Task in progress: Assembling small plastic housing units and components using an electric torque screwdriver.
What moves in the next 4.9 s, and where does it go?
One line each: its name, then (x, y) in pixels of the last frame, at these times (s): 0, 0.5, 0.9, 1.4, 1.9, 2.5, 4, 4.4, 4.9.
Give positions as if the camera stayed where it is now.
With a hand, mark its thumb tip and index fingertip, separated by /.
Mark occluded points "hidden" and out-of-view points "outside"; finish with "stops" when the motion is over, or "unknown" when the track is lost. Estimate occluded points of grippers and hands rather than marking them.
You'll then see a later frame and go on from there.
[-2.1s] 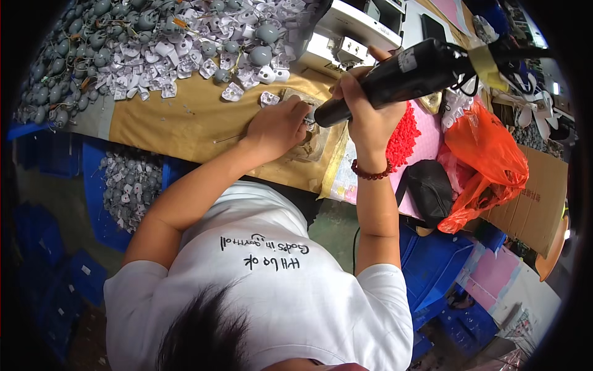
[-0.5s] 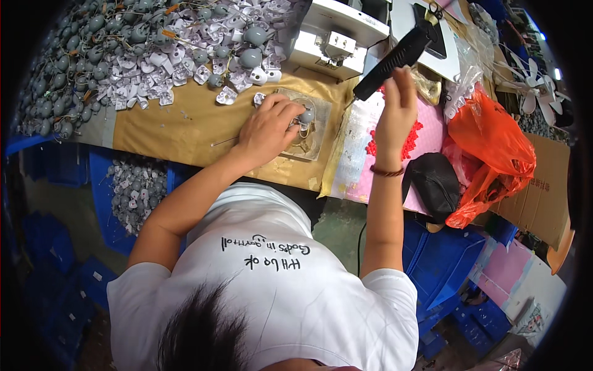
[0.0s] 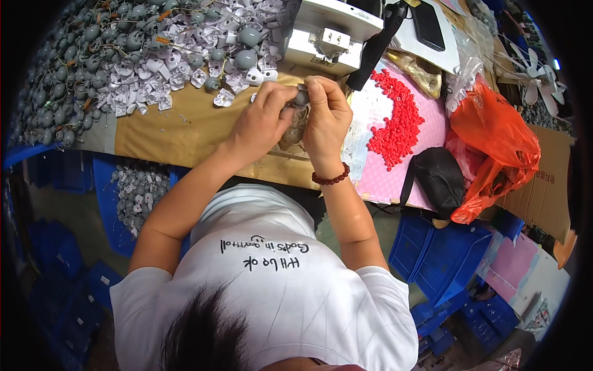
grey wired ball assembly: (299, 97) (167, 156) hidden hidden hidden hidden hidden hidden hidden
white plastic housing: (223, 98) (223, 98) (229, 97) (216, 108) (219, 132) (296, 120) stops
grey wired ball assembly: (249, 36) (249, 36) (249, 36) (249, 36) (249, 36) (249, 36) outside (204, 26) (226, 86)
left hand: (291, 114)/(292, 95) (164, 164)/(174, 146) (224, 116)/(224, 98) (205, 118)/(216, 107) (210, 142)/(214, 129) (289, 129)/(295, 117) (206, 5)/outside (196, 41)/outside (189, 103)/(227, 40)
right hand: (307, 88)/(306, 86) (334, 121)/(335, 107) (356, 144)/(350, 130) (381, 20)/(381, 11) (384, 124)/(383, 120) (352, 119)/(348, 111) (307, 107)/(308, 97) (281, 90)/(285, 69) (261, 102)/(253, 75)

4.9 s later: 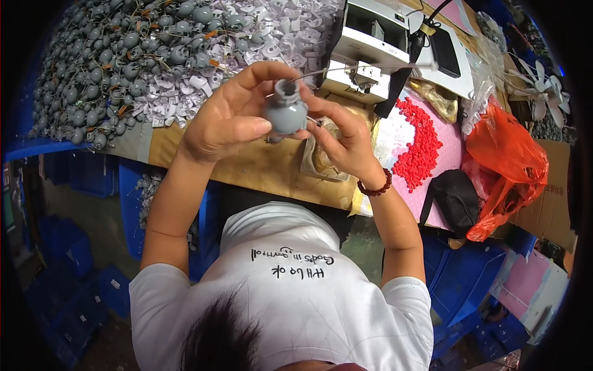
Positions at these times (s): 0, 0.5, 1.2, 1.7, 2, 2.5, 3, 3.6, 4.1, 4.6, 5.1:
black electric screwdriver: (398, 79) (398, 79) (398, 79) (398, 79) (398, 79) (398, 79) (398, 79) (398, 79) (445, 76) (397, 40) (399, 109)
grey wired ball assembly: (286, 113) (305, 170) (327, 159) (333, 158) (357, 155) (365, 136) (338, 138) stops
left hand: (260, 125)/(292, 73) (288, 135)/(310, 160) (322, 167)/(326, 162) (317, 160)/(333, 146) (322, 159)/(332, 147) (317, 159)/(333, 145) (319, 158)/(326, 149) (328, 149)/(334, 135) stops
right hand: (310, 128)/(304, 104) (337, 179)/(332, 169) (338, 156)/(333, 146) (346, 161)/(339, 147) (372, 162)/(371, 144) (361, 143)/(369, 130) (338, 149)/(342, 127) (403, 77)/(414, 70) (424, 57)/(450, 44) (372, 37)/(382, 28) (360, 109)/(384, 76)

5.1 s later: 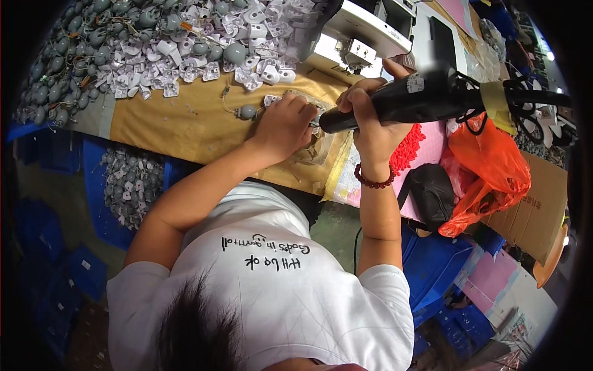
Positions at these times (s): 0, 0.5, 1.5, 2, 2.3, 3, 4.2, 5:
black electric screwdriver: (400, 100) (391, 130) (406, 92) (399, 64) stops
white plastic housing: hidden hidden hidden hidden hidden hidden (249, 82) (309, 123)
left hand: (306, 128)/(313, 112) (305, 130)/(312, 115) (305, 128)/(311, 107) (306, 132)/(313, 116) (306, 131)/(314, 115) (306, 131)/(314, 116) (237, 85)/(242, 75) (280, 99)/(292, 80)
right hand: (351, 93)/(384, 59) (332, 118)/(357, 97) (375, 83)/(382, 76) (324, 116)/(326, 110) (325, 117)/(326, 117) (349, 92)/(342, 94) (393, 134)/(391, 130) (313, 133)/(314, 127)

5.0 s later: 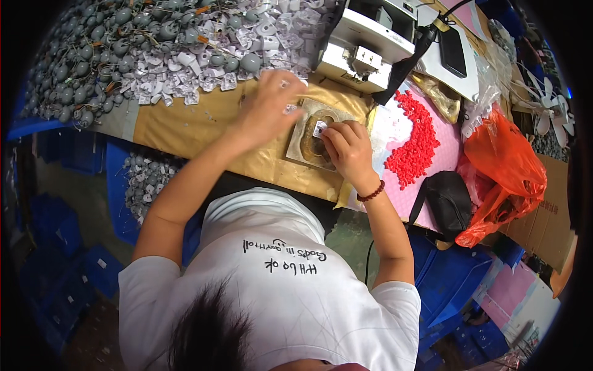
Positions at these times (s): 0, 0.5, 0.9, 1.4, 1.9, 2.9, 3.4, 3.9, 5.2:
black electric screwdriver: (404, 67) (404, 67) (404, 67) (404, 67) (404, 67) (404, 67) (404, 67) (407, 65) (402, 102)
grey wired ball assembly: (250, 63) (259, 83) (274, 126) (304, 156) (317, 147) (343, 128) (328, 122) stops
left hand: (293, 107)/(303, 88) (262, 103)/(271, 64) (284, 147)/(293, 122) (302, 168)/(309, 161) (303, 147)/(318, 134) (305, 146)/(319, 135) (309, 143)/(320, 130) (318, 137)/(326, 122) (320, 137)/(326, 121)
right hand: (326, 140)/(326, 133) (316, 139)/(328, 111) (329, 136)/(320, 122) (330, 142)/(321, 130) (333, 153)/(324, 134) (345, 137)/(346, 120) (325, 133)/(339, 121) (401, 61)/(410, 57) (354, 100)/(385, 66)

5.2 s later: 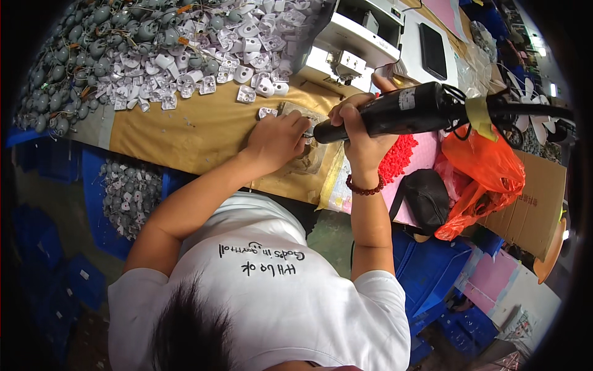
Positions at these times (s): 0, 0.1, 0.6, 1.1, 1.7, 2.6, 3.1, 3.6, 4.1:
black electric screwdriver: (389, 113) (388, 119) (376, 154) (371, 145) (393, 83) (385, 74) stops
grey wired ball assembly: (309, 130) (308, 132) (307, 133) (308, 129) (310, 133) (154, 152) hidden hidden hidden
white plastic housing: (267, 113) (267, 113) (267, 113) (267, 113) (267, 113) (267, 113) (269, 114) (254, 144) (295, 144)
small red plastic piece: hidden hidden hidden hidden hidden hidden hidden (381, 122) (334, 136)
left hand: (301, 141)/(307, 125) (301, 140)/(307, 126) (301, 142)/(303, 130) (298, 141)/(304, 126) (297, 145)/(304, 130) (146, 164)/(153, 143) (255, 131)/(271, 117) (239, 151)/(247, 142) (286, 152)/(295, 141)
right hand: (340, 108)/(372, 74) (335, 114)/(368, 81) (324, 137)/(347, 125) (317, 136)/(337, 124) (365, 114)/(371, 102) (358, 127)/(359, 122) (386, 117)/(389, 117) (378, 124)/(382, 123) (331, 140)/(337, 137)

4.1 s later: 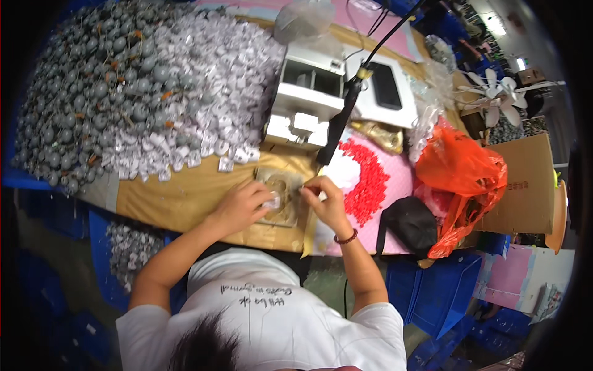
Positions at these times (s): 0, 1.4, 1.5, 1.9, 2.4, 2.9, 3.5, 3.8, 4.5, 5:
white plastic housing: (271, 200) (277, 192) (277, 192) (277, 192) (277, 192) (275, 190) (275, 187) (278, 191) stops
grey wired ball assembly: hidden (170, 81) (170, 81) (243, 187) (269, 206) (272, 211) (277, 209) (305, 201) (289, 187) (287, 181)
small red plastic piece: (303, 188) (276, 193) (276, 193) (276, 193) hidden hidden hidden hidden hidden hidden
left hand: (266, 208)/(271, 198) (168, 65)/(166, 63) (176, 46)/(175, 42) (270, 152)/(282, 140) (276, 211)/(281, 202) (267, 228)/(269, 218) (265, 211)/(278, 193) (264, 210)/(280, 193) (264, 207)/(276, 195) (276, 196)/(282, 182)
right hand: (303, 192)/(308, 188) (307, 185)/(310, 173) (307, 182)/(309, 170) (284, 173)/(285, 151) (299, 202)/(295, 195) (286, 201)/(278, 192) (295, 207)/(284, 194) (317, 208)/(313, 192) (288, 198)/(289, 175) (283, 192)/(286, 170)

